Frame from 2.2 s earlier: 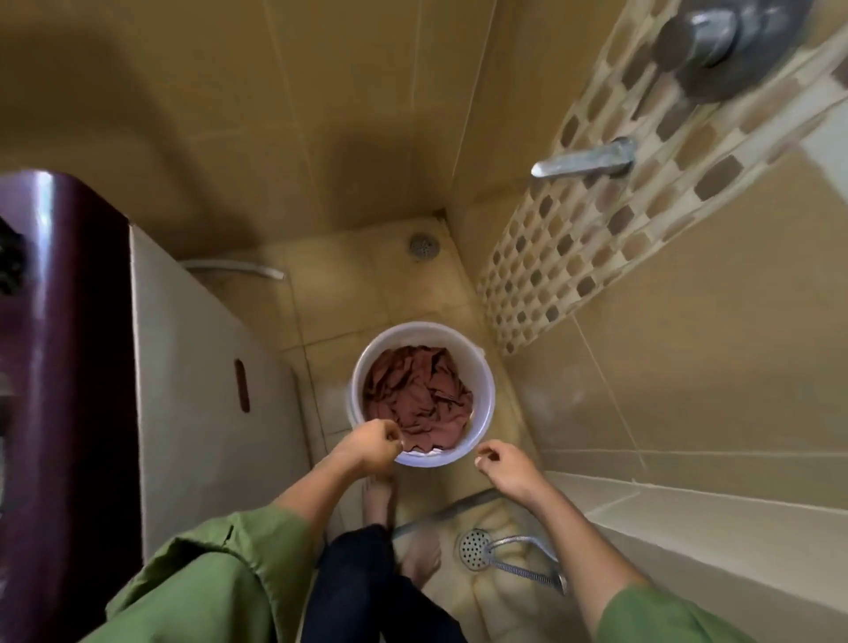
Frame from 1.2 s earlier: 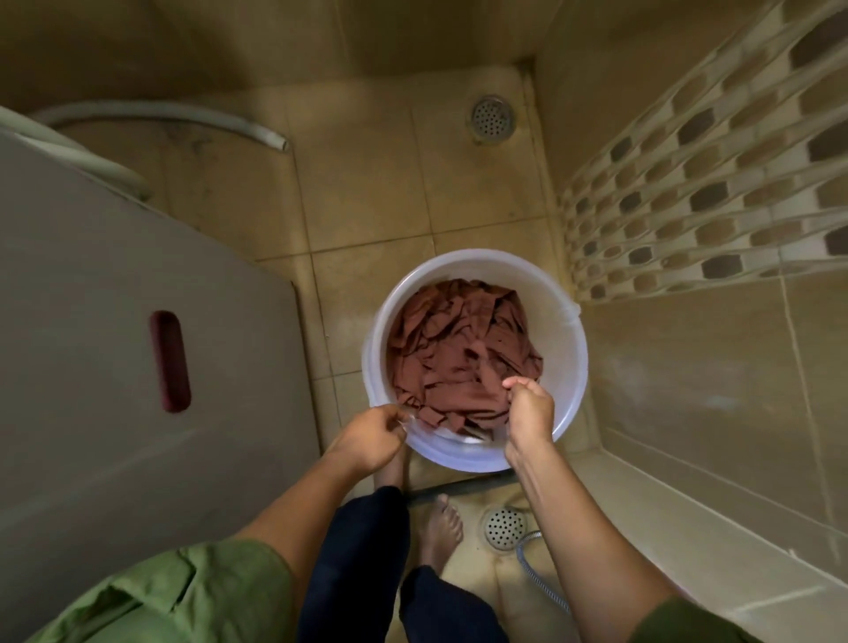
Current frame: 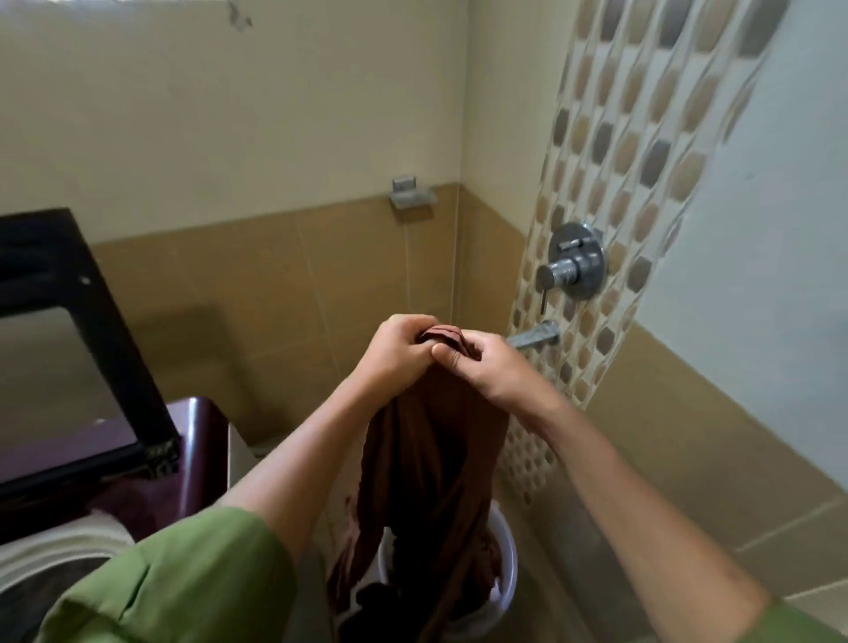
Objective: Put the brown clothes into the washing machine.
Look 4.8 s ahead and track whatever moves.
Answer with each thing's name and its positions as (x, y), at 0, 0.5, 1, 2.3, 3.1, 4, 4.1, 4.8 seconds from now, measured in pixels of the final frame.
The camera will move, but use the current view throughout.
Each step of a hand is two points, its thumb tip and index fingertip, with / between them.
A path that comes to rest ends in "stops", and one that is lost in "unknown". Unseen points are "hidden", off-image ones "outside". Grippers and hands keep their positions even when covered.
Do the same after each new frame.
large brown cloth: (431, 477) (423, 437) (367, 440) (374, 422) (382, 352) (398, 376) (389, 377) (373, 385)
left hand: (434, 341)/(437, 349) (327, 383)/(357, 380) (104, 318)/(126, 310) (315, 115)/(341, 114) (214, 135)/(241, 155) (201, 94)/(200, 96) (261, 79)/(261, 101) (265, 75)/(274, 71)
right hand: (436, 343)/(434, 351) (510, 103)/(477, 110) outside (420, 280)/(424, 252) (476, 73)/(460, 132) (500, 126)/(526, 149) (456, 35)/(460, 61) (507, 353)/(501, 363)

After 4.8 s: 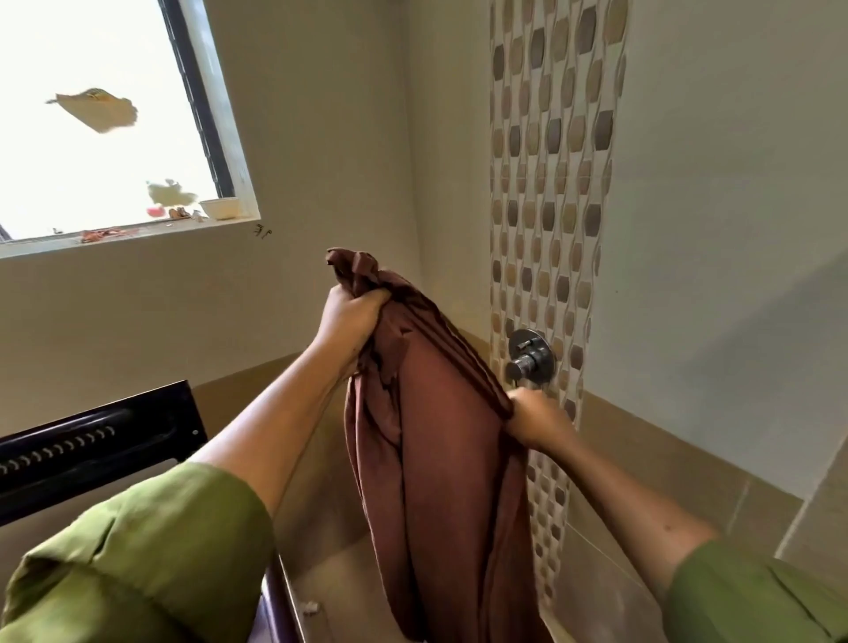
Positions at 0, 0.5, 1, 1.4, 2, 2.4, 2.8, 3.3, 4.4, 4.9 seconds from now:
large brown cloth: (440, 457) (464, 470) (459, 471) (445, 467) (465, 442) (463, 466) (446, 461) (426, 508) (457, 447) (469, 469)
left hand: (379, 291)/(383, 289) (393, 307)/(404, 313) (446, 318)/(440, 320) (397, 299)/(397, 295) (349, 271)/(344, 265) (429, 286)/(420, 268) (352, 288)/(345, 275) (338, 304)/(329, 292) (327, 279)/(322, 272) (459, 317)/(452, 300)
right hand: (516, 420)/(514, 428) (464, 298)/(451, 305) (440, 337)/(438, 319) (479, 438)/(468, 424) (533, 258)/(521, 258) (438, 302)/(434, 292) (511, 399)/(516, 405) (496, 410)/(503, 414) (556, 263)/(544, 264) (454, 282)/(441, 286)

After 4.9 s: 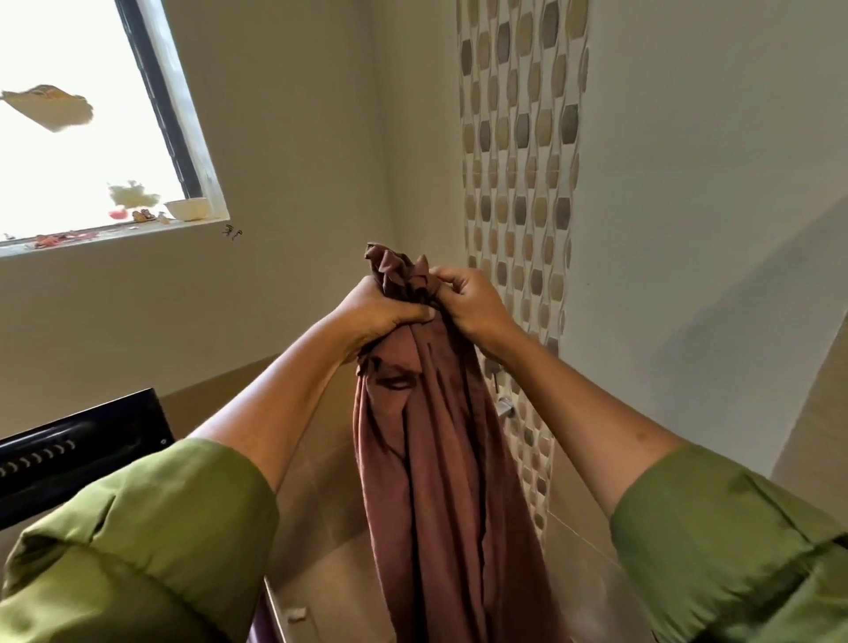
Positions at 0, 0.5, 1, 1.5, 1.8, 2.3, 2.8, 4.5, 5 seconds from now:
large brown cloth: (444, 464) (420, 461) (417, 449) (422, 443) (449, 447) (435, 447) (435, 446) (281, 414) (63, 546)
left hand: (429, 313)/(422, 296) (394, 291)/(382, 279) (348, 287)/(341, 282) (312, 282)/(304, 281) (398, 287)/(395, 276) (413, 299)/(408, 281) (373, 301)/(366, 283) unknown
right hand: (422, 278)/(410, 282) (458, 372)/(454, 367) (468, 326)/(466, 321) (568, 360)/(561, 363) (453, 273)/(437, 270) (426, 320)/(428, 307) (535, 320)/(525, 326) (267, 606)/(266, 575) outside

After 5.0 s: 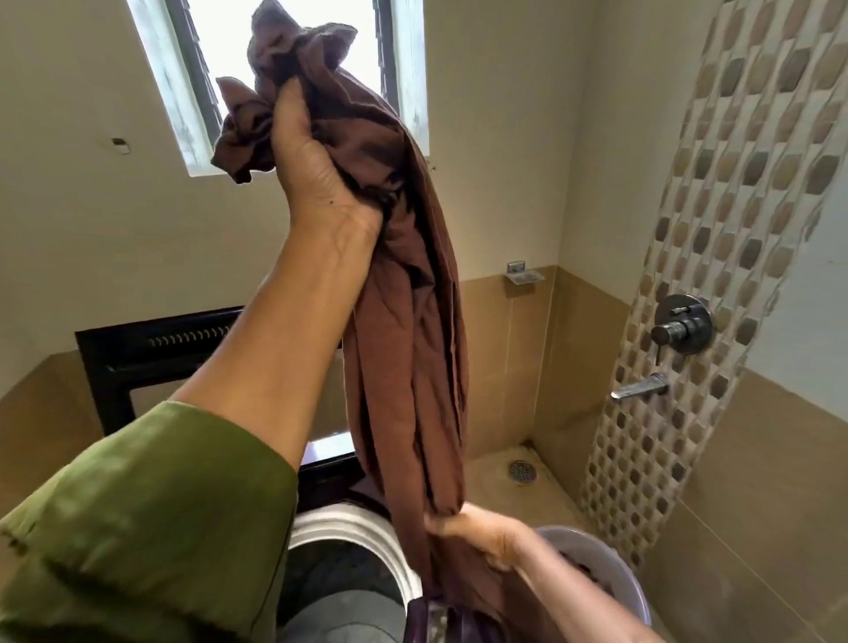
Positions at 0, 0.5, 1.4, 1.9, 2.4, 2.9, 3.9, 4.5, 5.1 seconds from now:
large brown cloth: (411, 358) (418, 364) (353, 531) (305, 563) (301, 545) (295, 527) (426, 454) (435, 484) (380, 527)
left hand: (320, 82)/(346, 86) (316, 89)/(342, 100) (308, 482)/(312, 507) (328, 511)/(350, 462) (298, 524)/(328, 470) (316, 464)/(327, 450) (391, 397)/(412, 386) (383, 505)/(390, 410) (381, 434)/(419, 424)
right hand: (413, 538)/(408, 514) (462, 515)/(467, 510) (372, 488)/(382, 489) (318, 510)/(340, 496) (417, 514)/(419, 504) (360, 520)/(371, 433) (581, 488)/(572, 484) (498, 377)/(504, 388) (449, 569)/(459, 536)

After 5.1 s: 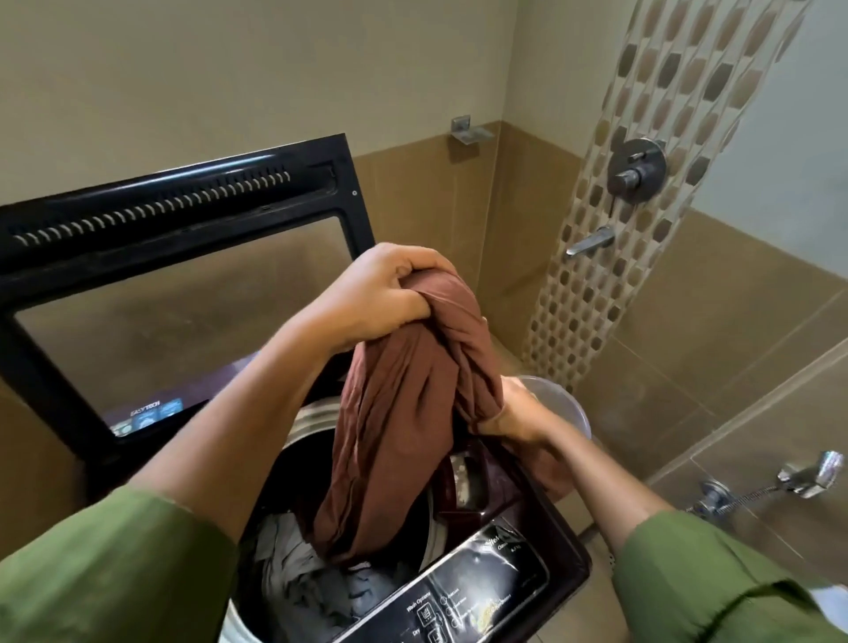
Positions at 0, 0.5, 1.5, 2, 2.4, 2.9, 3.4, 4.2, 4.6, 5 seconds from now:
large brown cloth: (411, 404) (501, 341) (385, 377) (346, 400) (366, 401) (370, 456) (389, 485) (343, 518) (356, 532) (361, 523)
left hand: (415, 305)/(464, 285) (416, 357)/(420, 276) (255, 397)/(261, 327) (254, 328)/(270, 293) (266, 361)/(268, 314) (256, 471)/(275, 472) (340, 533)/(341, 502) (198, 507)/(213, 499) (199, 505)/(205, 508) unknown
right hand: (471, 427)/(471, 398) (725, 202)/(720, 209) (554, 249)/(534, 238) (402, 431)/(413, 333) (499, 345)/(483, 344) (299, 426)/(291, 436) (448, 405)/(447, 397) (301, 581)/(285, 531) (353, 515)/(337, 511) unknown

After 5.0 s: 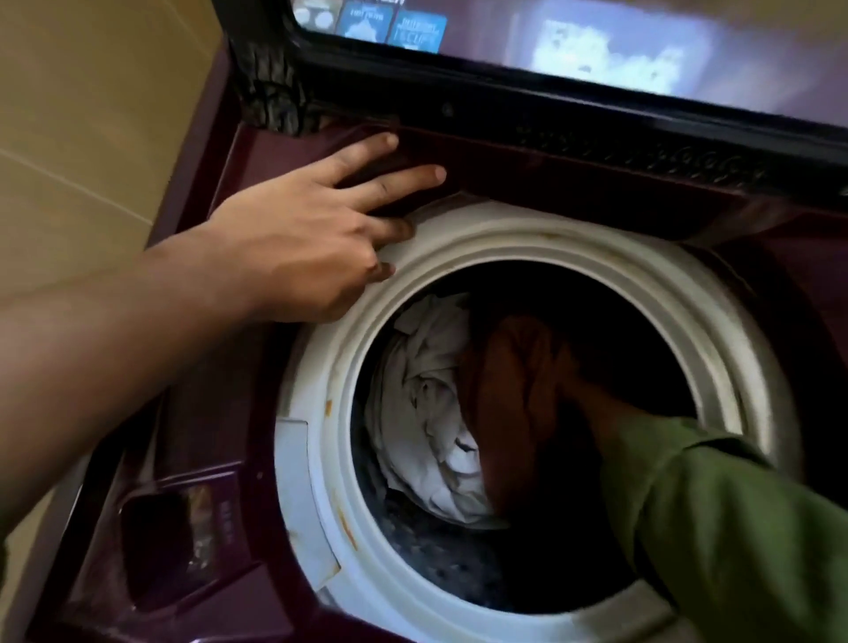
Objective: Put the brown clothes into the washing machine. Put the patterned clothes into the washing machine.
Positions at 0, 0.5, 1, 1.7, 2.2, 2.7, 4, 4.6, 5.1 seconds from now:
large brown cloth: (516, 398) (533, 395) (548, 382) (552, 419) (552, 419) (552, 419) hidden hidden hidden

